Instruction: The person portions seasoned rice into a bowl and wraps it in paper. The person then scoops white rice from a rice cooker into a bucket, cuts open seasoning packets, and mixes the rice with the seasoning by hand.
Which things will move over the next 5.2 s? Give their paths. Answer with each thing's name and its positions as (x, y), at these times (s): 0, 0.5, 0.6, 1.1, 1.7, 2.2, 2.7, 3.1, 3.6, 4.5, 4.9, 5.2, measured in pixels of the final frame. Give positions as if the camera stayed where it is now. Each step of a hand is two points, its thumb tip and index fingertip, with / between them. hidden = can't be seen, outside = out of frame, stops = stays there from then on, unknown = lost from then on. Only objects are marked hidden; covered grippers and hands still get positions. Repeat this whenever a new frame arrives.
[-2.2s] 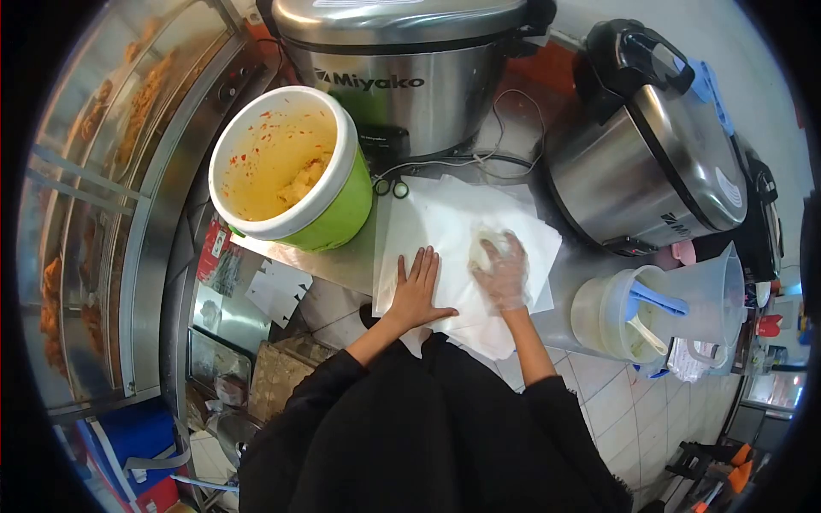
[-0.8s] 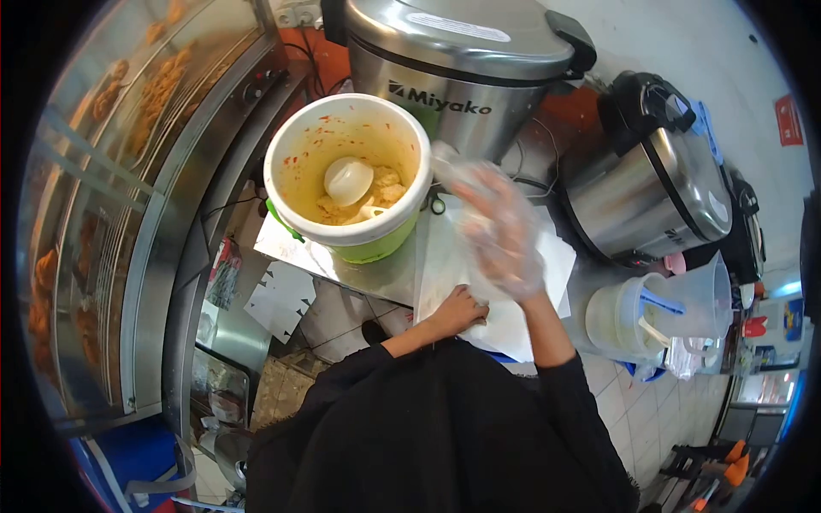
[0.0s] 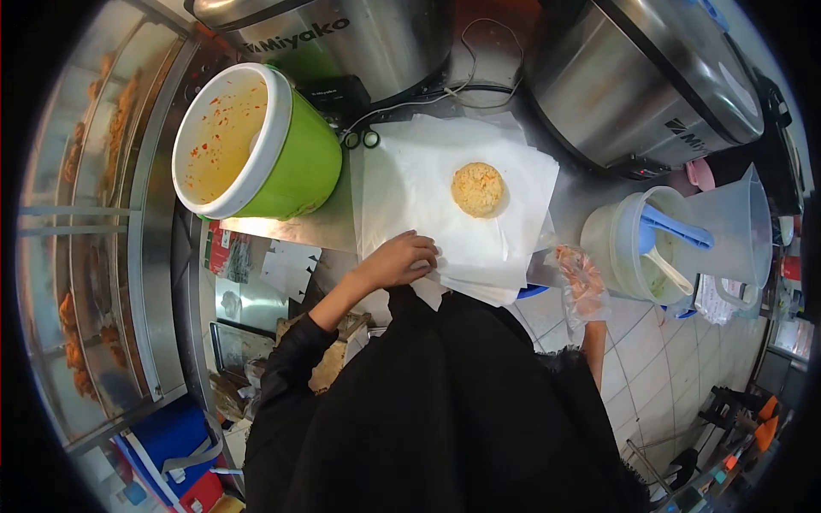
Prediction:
white wrapping paper sheet: (472, 208) (480, 213) (478, 210) (477, 205) (492, 194) (497, 194) (488, 189) (483, 199) (474, 191) (479, 194) (477, 195) (466, 201)
left hand: (428, 272)/(430, 266) (438, 260)/(439, 254) (441, 265)/(440, 259) (451, 249)/(418, 229) (493, 217)/(476, 170) (504, 224)/(470, 163) (486, 202)/(478, 154) (524, 171)/(485, 166) (467, 158)/(470, 161) (457, 168)/(466, 158) (460, 171)/(476, 170) (442, 190)/(464, 189)
right hand: (568, 263)/(564, 251) (518, 252)/(497, 251) (538, 228)/(521, 231) (542, 223)/(545, 212) (514, 247)/(511, 234) (531, 233)/(537, 219) (496, 254)/(494, 238) (486, 262)/(484, 245) (486, 254)/(483, 247) (478, 218)/(502, 205) (483, 216)/(494, 211) (485, 216)/(486, 204)

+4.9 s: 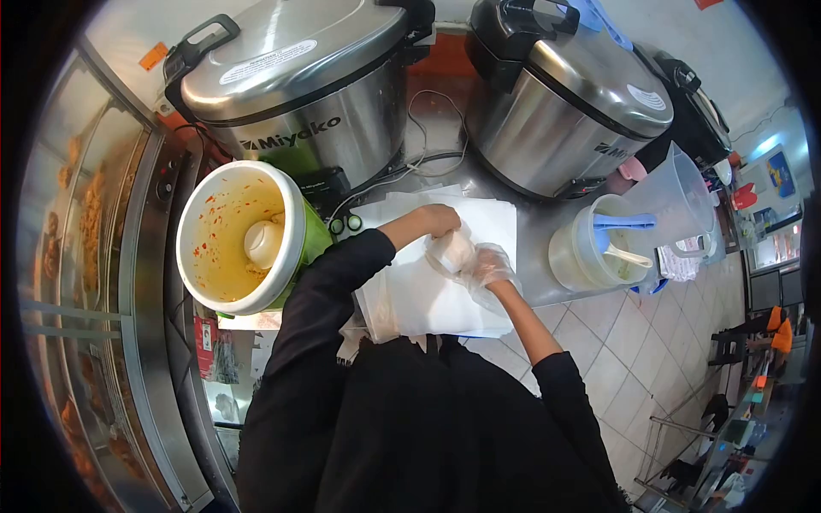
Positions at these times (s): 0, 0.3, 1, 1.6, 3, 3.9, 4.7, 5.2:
white wrapping paper sheet: (453, 251) (448, 258) (488, 245) (497, 249) (547, 255) (647, 114) (633, 74) (633, 74)
left hand: (437, 234)/(449, 230) (428, 254)/(444, 249) (477, 268)/(488, 243) (482, 274)/(494, 250) (544, 318)/(532, 229) (649, 152)/(652, 92) (602, 298)/(606, 290) (530, 313)/(538, 308)
right hand: (465, 267)/(472, 260) (469, 266)/(468, 256) (512, 248)/(512, 234) (589, 245)/(535, 247) (566, 247)/(526, 239) (692, 238)/(666, 190) (633, 258)/(662, 208) (518, 214)/(595, 172)

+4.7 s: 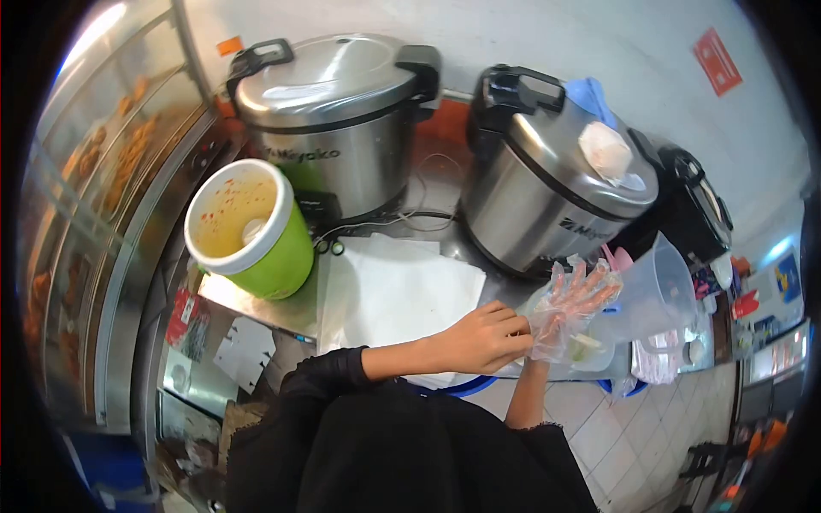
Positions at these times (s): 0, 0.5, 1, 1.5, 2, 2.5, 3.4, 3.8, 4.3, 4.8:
large steel rice cooker lid: (331, 81) (331, 81) (331, 81) (314, 87) outside (548, 32) (533, 36) stops
blue plastic rice scoop: (589, 99) (589, 99) (589, 99) (589, 99) (589, 99) (589, 99) (372, 59) (291, 67) (303, 107) (300, 102)
left hand: (518, 355)/(522, 347) (439, 349)/(445, 345) (293, 277)/(293, 267) (196, 226)/(191, 210) (202, 226)/(199, 210) (205, 220)/(203, 210) (192, 229)/(198, 214) (193, 232)/(196, 219) (195, 237)/(197, 227) (197, 233)/(195, 230)
right hand: (552, 316)/(612, 282) (446, 256)/(538, 235) (279, 136)/(317, 118) (254, 50)/(234, 51) outside (601, 55)/(598, 42) outside (316, 34)/(315, 31) (316, 88)/(320, 88) (314, 85)/(316, 83)

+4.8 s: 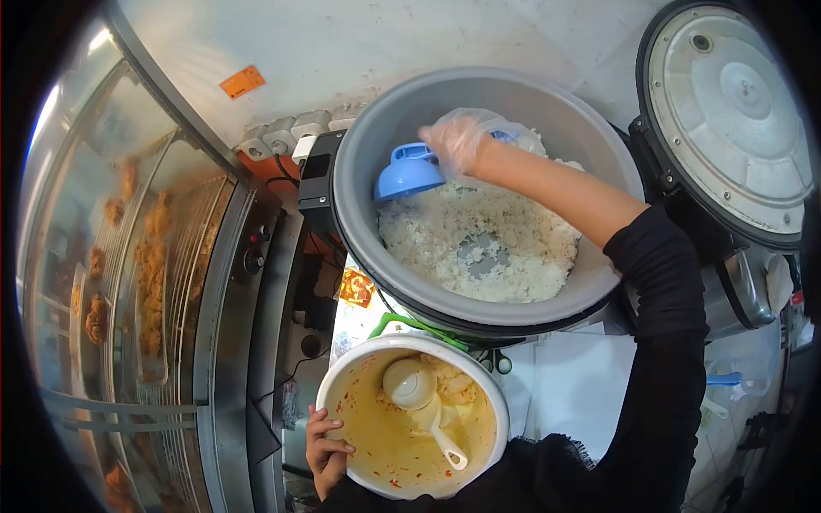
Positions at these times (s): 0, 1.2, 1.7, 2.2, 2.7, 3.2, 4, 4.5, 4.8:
blue plastic rice scoop: (413, 174) (425, 217) (427, 231) (430, 199) (450, 204) (446, 218) (428, 244) (467, 184) (406, 389)
left hand: (348, 445)/(351, 453) (340, 443)/(338, 454) (339, 444)/(338, 455) (339, 442)/(338, 452) (340, 441)/(340, 452) (338, 441)/(338, 452) (336, 440)/(337, 449) (337, 440)/(342, 443) (332, 441)/(340, 440)
right hand: (441, 149)/(441, 144) (450, 209)/(446, 201) (453, 248)/(450, 234) (450, 225)/(450, 225) (484, 213)/(484, 204) (480, 230)/(484, 217) (464, 261)/(462, 264) (507, 215)/(490, 193) (436, 344)/(440, 331)

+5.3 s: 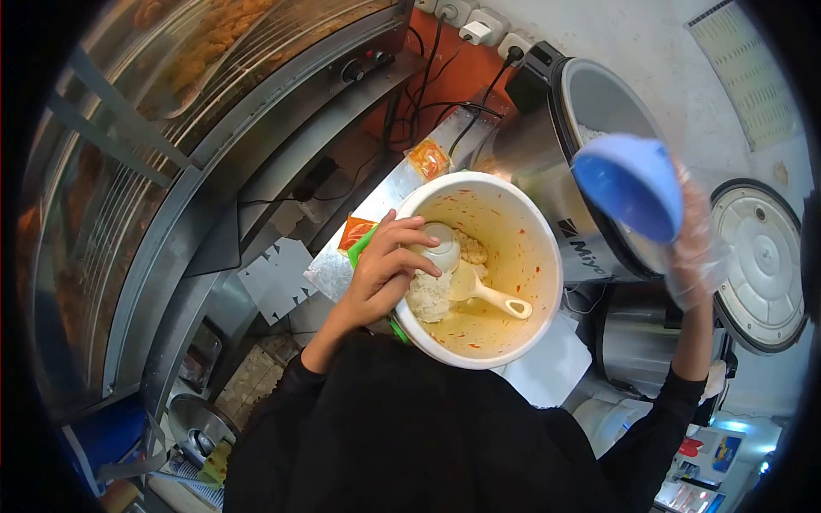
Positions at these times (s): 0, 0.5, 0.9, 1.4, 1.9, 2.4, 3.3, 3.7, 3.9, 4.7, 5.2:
blue plastic rice scoop: (629, 187) (628, 144) (612, 143) (601, 140) (591, 153) (587, 158) (559, 193) (561, 201) (562, 199) (562, 159) (538, 164)
left hand: (402, 273)/(432, 272) (402, 279)/(424, 284) (405, 279)/(419, 294) (403, 275)/(415, 298) (404, 276)/(415, 295) (401, 278)/(408, 296) (402, 282)/(392, 295) (394, 279)/(385, 295) (389, 281)/(382, 295) (395, 278)/(386, 291) (409, 276)/(405, 281)
right hand: (659, 173)/(639, 194) (648, 142)/(650, 141) (633, 137)/(634, 132) (621, 139)/(622, 133) (614, 148)/(613, 140) (610, 161)/(609, 157) (584, 196)/(586, 194) (575, 201)/(575, 201) (577, 204)/(579, 205) (583, 184)/(584, 181) (551, 191)/(554, 190)

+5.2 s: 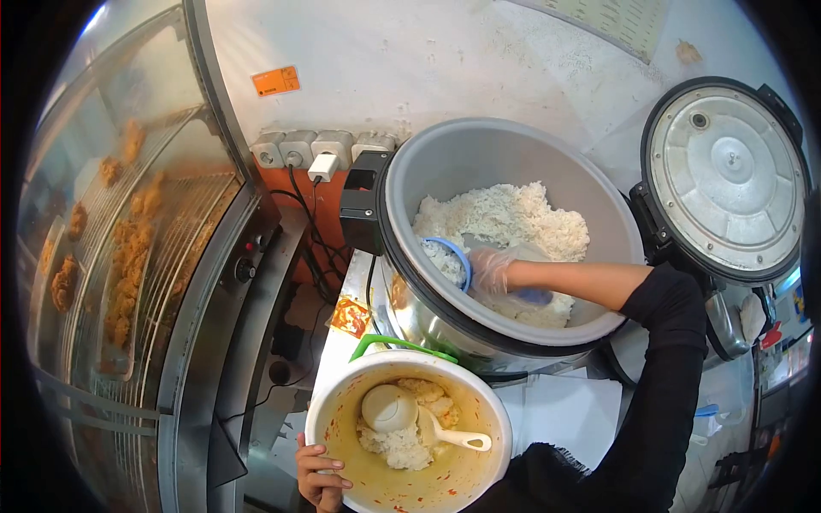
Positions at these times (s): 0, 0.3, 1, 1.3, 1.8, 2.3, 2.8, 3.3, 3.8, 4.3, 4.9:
large steel rice cooker lid: (725, 177) (725, 177) (725, 177) (725, 177) (725, 177) (725, 177) (730, 165) (635, 100) (536, 198) (528, 209) (554, 275)
blue plastic rice scoop: (446, 264) (455, 243) (498, 376) (435, 432) (530, 371) hidden hidden (696, 145) (589, 181) (549, 180) (536, 221)
orange seasoning packet: (318, 418) (318, 418) (318, 418) (318, 418) (318, 418) (318, 418) (318, 418) (317, 422) (317, 425) (341, 473) outside
left hand: (336, 482)/(341, 481) (340, 479)/(346, 487) (324, 480)/(327, 468) (315, 487)/(317, 462) (329, 479)/(320, 463) (326, 477)/(322, 468) (326, 477)/(323, 468) (282, 473)/(276, 459) (330, 451)/(317, 439) (306, 445)/(301, 443) outside
right hand: (473, 283)/(477, 279) (483, 275)/(481, 271) (504, 382)/(492, 349) (466, 415)/(454, 390) (508, 325)/(501, 287) (781, 249)/(773, 223) (797, 189)/(796, 175) (735, 151)/(735, 117) (598, 209)/(600, 185) (586, 193)/(584, 139) (538, 429)/(537, 419)

